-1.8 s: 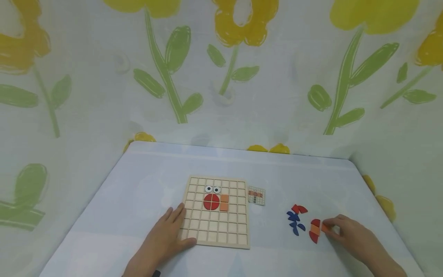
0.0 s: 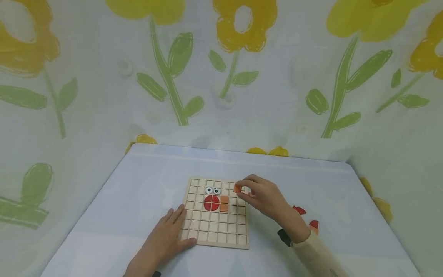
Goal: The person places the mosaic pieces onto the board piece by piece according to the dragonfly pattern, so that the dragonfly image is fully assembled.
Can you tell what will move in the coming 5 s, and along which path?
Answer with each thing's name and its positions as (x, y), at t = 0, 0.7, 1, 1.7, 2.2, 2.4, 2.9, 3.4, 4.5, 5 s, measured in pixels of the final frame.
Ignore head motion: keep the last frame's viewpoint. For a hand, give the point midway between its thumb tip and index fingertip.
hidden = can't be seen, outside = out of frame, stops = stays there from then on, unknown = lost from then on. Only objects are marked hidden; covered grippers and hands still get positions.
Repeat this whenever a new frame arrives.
orange square tile: (237, 189) (204, 192) (200, 194) stops
right hand: (236, 192) (202, 196) (196, 198) (195, 200) (193, 197) (191, 194) (205, 189) (241, 194) (312, 228) (310, 236)

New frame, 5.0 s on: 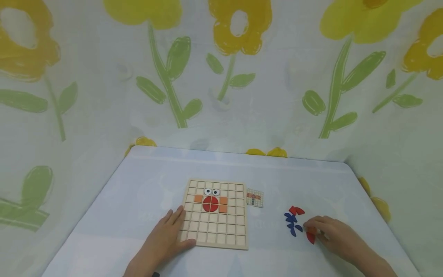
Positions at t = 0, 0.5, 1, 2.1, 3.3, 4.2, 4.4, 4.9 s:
orange square tile: (311, 230) (310, 230) (309, 229) (271, 211) (209, 186) (197, 202) stops
right hand: (309, 235) (309, 236) (306, 233) (269, 216) (206, 190) (193, 205) (193, 208) (193, 209)

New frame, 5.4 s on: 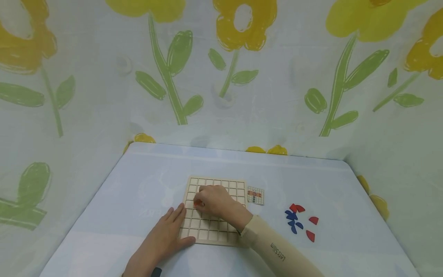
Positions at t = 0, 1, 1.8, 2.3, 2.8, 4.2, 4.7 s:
red quarter-circle tile: (300, 209) (300, 209) (300, 209) (300, 209) (301, 208) (290, 196) (266, 191)
right hand: (194, 208) (211, 193) (278, 200) (298, 208) (298, 211) (288, 200) (264, 195)

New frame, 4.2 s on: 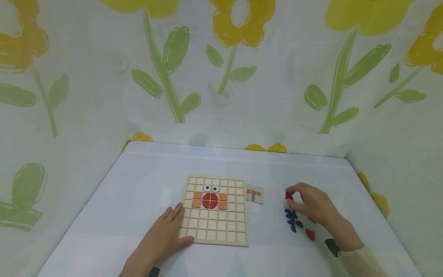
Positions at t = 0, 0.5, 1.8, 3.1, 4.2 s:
red quarter-circle tile: (289, 195) (265, 190) (232, 194) (231, 198) (232, 198)
right hand: (287, 199) (263, 194) (228, 198) (227, 201) (236, 199)

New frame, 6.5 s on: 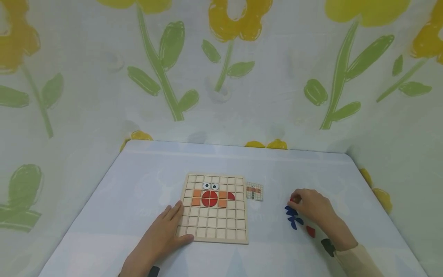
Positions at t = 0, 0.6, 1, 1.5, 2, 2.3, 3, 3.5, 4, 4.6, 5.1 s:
red quarter-circle tile: (293, 200) (293, 200) (294, 199) (289, 192) (270, 191) (257, 190) (233, 200) (232, 202) stops
right hand: (291, 205) (291, 205) (292, 206) (287, 198) (268, 196) (254, 195) (229, 203) (226, 206) stops

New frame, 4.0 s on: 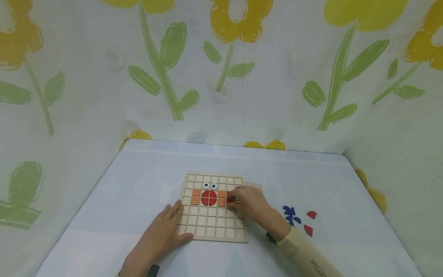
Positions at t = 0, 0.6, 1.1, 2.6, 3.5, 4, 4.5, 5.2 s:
red quarter-circle tile: (311, 215) (311, 215) (311, 215) hidden (311, 214) (306, 204) (283, 188) (238, 182)
right hand: (225, 205) (225, 206) (225, 205) (300, 206) (310, 220) (307, 208) (284, 192) (237, 186)

